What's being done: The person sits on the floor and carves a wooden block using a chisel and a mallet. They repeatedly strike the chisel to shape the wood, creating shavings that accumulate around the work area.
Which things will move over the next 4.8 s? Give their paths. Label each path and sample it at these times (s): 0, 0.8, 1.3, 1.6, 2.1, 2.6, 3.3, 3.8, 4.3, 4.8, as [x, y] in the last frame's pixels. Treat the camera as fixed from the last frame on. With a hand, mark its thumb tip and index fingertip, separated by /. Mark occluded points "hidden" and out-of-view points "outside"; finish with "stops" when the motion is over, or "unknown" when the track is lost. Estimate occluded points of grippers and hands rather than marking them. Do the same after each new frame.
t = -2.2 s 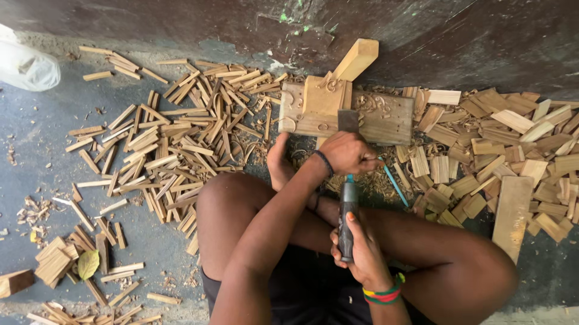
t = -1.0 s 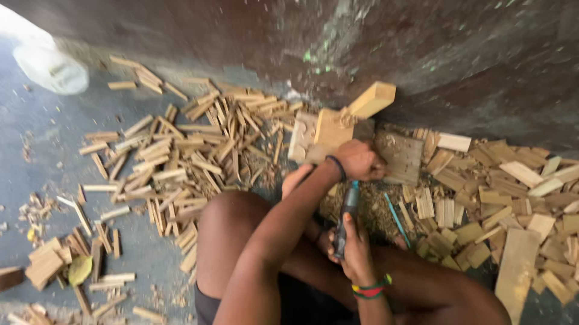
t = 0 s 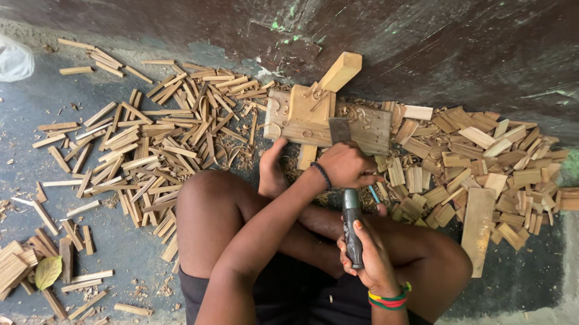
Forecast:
wide chisel with blue blade and dark handle: [348, 188] [344, 187] [342, 161] [343, 162] [372, 182] [374, 179] [376, 179] [368, 181] [387, 174] [368, 170]
thin wooden strip: [327, 107] [327, 107] [327, 107] [327, 107] [327, 107] [327, 107] [276, 70] [208, 159] outside hidden
left hand: [379, 181]/[364, 173] [373, 174]/[359, 172] [364, 151]/[356, 150] [371, 147]/[363, 143] [336, 117]/[329, 103] [341, 114]/[322, 104] [275, 83]/[266, 85] [215, 157]/[215, 153] outside [115, 259]/[96, 257]
right hand: [359, 222]/[344, 220] [348, 218]/[339, 224] [346, 191]/[333, 208] [346, 187]/[335, 197] [369, 213]/[358, 216] [368, 205]/[361, 205] [368, 205]/[362, 209] [363, 206]/[358, 207] [383, 185]/[371, 189] [364, 187]/[356, 189]

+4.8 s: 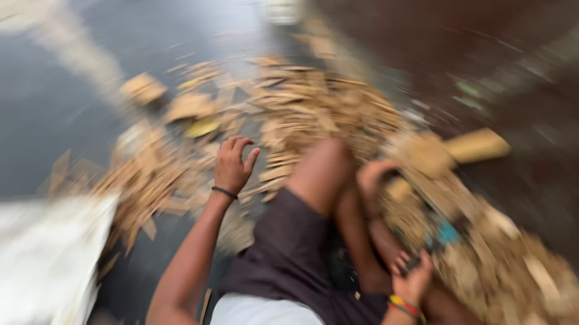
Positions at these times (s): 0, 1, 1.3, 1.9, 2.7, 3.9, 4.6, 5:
wide chisel with blue blade and dark handle: [438, 242] [456, 246] [450, 245] [443, 239] [436, 239] stops
thin wooden strip: hidden hidden hidden hidden hidden hidden [345, 73] [365, 84]
left hand: [260, 149]/[250, 140] [445, 177]/[440, 155] [447, 174]/[445, 152] [406, 126]/[406, 109] [333, 122]/[346, 104] [343, 85]/[354, 93] [336, 90]/[341, 91] [358, 88]/[360, 85]
right hand: [427, 252]/[415, 251] [430, 258]/[423, 260] [424, 257]/[419, 259] [417, 254]/[414, 257] [411, 255]/[411, 256] stops

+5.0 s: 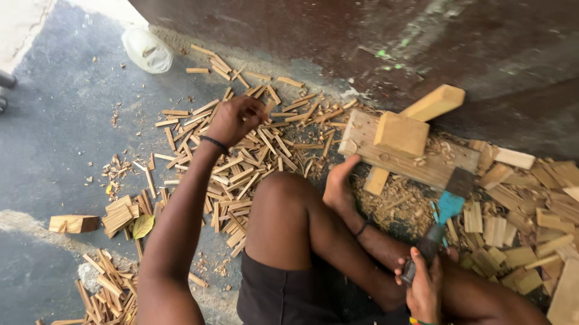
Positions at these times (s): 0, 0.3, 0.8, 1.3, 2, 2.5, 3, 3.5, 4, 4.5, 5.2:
wide chisel with blue blade and dark handle: [440, 223] [446, 224] [450, 227] [448, 227] [448, 225] [432, 229] [422, 223] [420, 223] [421, 223] [420, 222] [414, 219]
thin wooden strip: [269, 107] [346, 138] [433, 140] [433, 140] [427, 134] [434, 133] stops
left hand: [264, 116]/[264, 111] [340, 141]/[342, 136] [416, 133]/[425, 136] [407, 152]/[417, 129] [411, 150]/[404, 134] [468, 231]/[461, 203] [463, 227]/[438, 217] [459, 227]/[435, 218] [461, 224]/[438, 217] [460, 224]/[437, 216] [449, 219]/[448, 216]
right hand: [416, 251]/[419, 251] [424, 253]/[424, 256] [424, 254]/[425, 256] [431, 260]/[424, 254] [431, 259]/[431, 254] [432, 266]/[435, 246] [434, 263]/[427, 241] [434, 265]/[426, 242] [433, 264]/[426, 241] [433, 263]/[426, 241] [419, 254]/[416, 235]

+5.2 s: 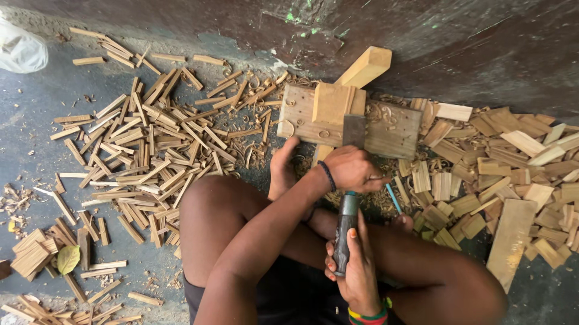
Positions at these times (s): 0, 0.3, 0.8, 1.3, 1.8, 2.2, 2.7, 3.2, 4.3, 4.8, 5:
wide chisel with blue blade and dark handle: [350, 191] [342, 168] [347, 175] [345, 172] [339, 169] [349, 165] [371, 192] [346, 175] [361, 165] [388, 185] [388, 182]
left hand: [384, 186]/[384, 182] [371, 158]/[363, 153] [380, 170]/[373, 162] [379, 161]/[367, 157] [370, 161]/[360, 159] [383, 156]/[368, 152] [401, 197]/[389, 185] [385, 162]/[372, 152] [394, 158]/[384, 148] [345, 125]/[344, 98] [346, 123]/[347, 100]
right hand: [355, 230]/[354, 207] [340, 199]/[345, 182] [351, 213]/[352, 192] [351, 205]/[347, 188] [338, 199]/[343, 184] [355, 195]/[343, 193] [377, 226]/[368, 209] [352, 213]/[353, 193] [366, 194]/[349, 201] [376, 212]/[374, 211] [375, 210]/[373, 211]

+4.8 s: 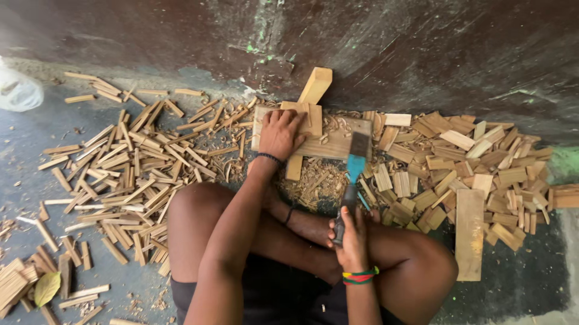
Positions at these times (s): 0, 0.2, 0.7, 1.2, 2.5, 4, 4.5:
wide chisel with blue blade and dark handle: [353, 183] [352, 181] [351, 179] [351, 179] [326, 192] [322, 190] [324, 184]
left hand: [309, 134]/[305, 111] [310, 133]/[308, 114] [310, 134]/[310, 117] [308, 127]/[302, 119] [361, 183]/[353, 172] [351, 178]/[340, 173] [348, 172]/[343, 169]
right hand: [345, 208]/[344, 209] [344, 207]/[343, 209] [342, 205]/[341, 204] [341, 206]/[341, 204] [337, 223]/[325, 214] [333, 219]/[319, 223] [329, 215]/[321, 210]

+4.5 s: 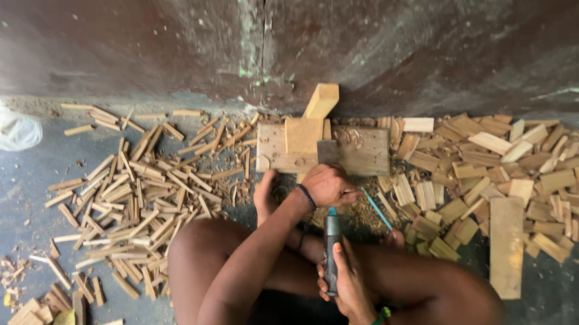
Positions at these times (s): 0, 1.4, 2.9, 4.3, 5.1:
wide chisel with blue blade and dark handle: [332, 211] [336, 201] [375, 217] [340, 217] [334, 184]
left hand: [357, 198]/[352, 193] [365, 187]/[348, 187] [320, 156]/[317, 141] [369, 207]/[353, 203] [357, 167]/[349, 166]
right hand: [339, 247]/[330, 239] [346, 233]/[335, 231] [373, 248]/[367, 252] [352, 254]/[343, 252] [331, 211]/[326, 222]

